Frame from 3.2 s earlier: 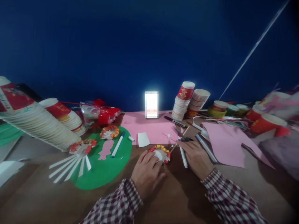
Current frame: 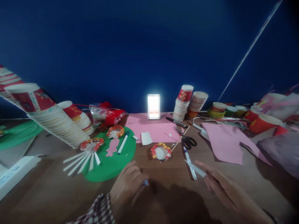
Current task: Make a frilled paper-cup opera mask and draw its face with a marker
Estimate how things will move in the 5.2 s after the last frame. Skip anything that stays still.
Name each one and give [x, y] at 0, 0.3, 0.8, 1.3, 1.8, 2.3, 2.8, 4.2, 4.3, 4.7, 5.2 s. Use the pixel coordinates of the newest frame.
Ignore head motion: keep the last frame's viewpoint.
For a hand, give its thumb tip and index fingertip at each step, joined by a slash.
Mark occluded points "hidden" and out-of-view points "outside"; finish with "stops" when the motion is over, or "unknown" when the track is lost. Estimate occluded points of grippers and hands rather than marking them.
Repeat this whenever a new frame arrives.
frilled paper-cup mask: [161, 152] [161, 152] [161, 151] [160, 149] [161, 154] [157, 153] [148, 149] [148, 152] [148, 152] [149, 152] [155, 152]
white marker pen: [198, 170] [200, 177] [186, 150] [183, 145] [179, 152] [180, 150] [170, 155] [168, 157] [173, 155] [173, 163] [177, 154]
small blue marker cap: [146, 183] [151, 178] [157, 172] [163, 167] [165, 174] [161, 172] [153, 160] [154, 165] [154, 164] [155, 165] [161, 166]
left hand: [146, 184]/[149, 181] [161, 175]/[163, 173] [164, 168]/[165, 165] [162, 165]/[164, 160] [165, 172]/[166, 166] [163, 170]/[162, 165] [154, 160]/[153, 158] [155, 164]/[153, 163] [156, 164]/[153, 164] [156, 165]/[154, 164] [162, 167]/[160, 164]
right hand: [209, 186]/[197, 171] [194, 191]/[187, 164] [179, 152]/[177, 151] [177, 145]/[176, 145] [172, 151]/[172, 150] [174, 149]/[173, 146] [171, 156]/[161, 148] [170, 156]/[162, 153] [174, 153]/[167, 152] [172, 161]/[166, 161] [175, 152]/[168, 147]

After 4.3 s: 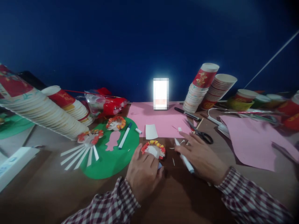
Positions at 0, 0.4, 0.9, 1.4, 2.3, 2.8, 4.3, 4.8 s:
frilled paper-cup mask: [153, 151] [154, 151] [161, 151] [168, 151] stops
white marker pen: [184, 156] [184, 166] [190, 156] [203, 147] [191, 148] [185, 149] [193, 149] [185, 149]
small blue marker cap: [160, 166] [161, 166] [168, 168] hidden hidden hidden hidden hidden
left hand: [162, 166]/[159, 164] [162, 167]/[159, 164] [170, 170]/[167, 165] [179, 186]/[190, 179] [164, 166]/[168, 159] [166, 167]/[169, 161] stops
right hand: [185, 153]/[176, 151] [182, 163]/[175, 162] [187, 153]/[179, 147] [194, 147]/[190, 142] [183, 149]/[180, 145] [179, 151]/[176, 148] [184, 150]/[182, 146] [179, 151]/[176, 149]

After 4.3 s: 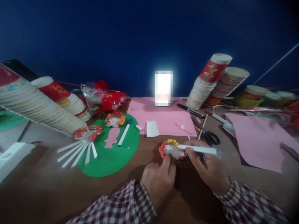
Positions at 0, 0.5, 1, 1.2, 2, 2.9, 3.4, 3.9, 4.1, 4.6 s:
white marker pen: [199, 149] [190, 149] [186, 152] stops
right hand: [189, 150]/[186, 146] [183, 151]/[179, 149] [179, 154]/[175, 148] stops

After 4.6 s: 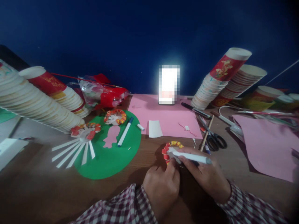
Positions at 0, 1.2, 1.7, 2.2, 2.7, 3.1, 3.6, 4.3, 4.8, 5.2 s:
white marker pen: [192, 157] [192, 157] [192, 156] [193, 153] [205, 154] [204, 157] [202, 154] [200, 155] stops
right hand: [183, 157]/[178, 150] [183, 158]/[178, 151] [184, 158]/[179, 151] [185, 155]/[181, 149] [193, 154]/[188, 150] [193, 156]/[190, 153] [192, 154]/[189, 151] [190, 156]/[187, 151] stops

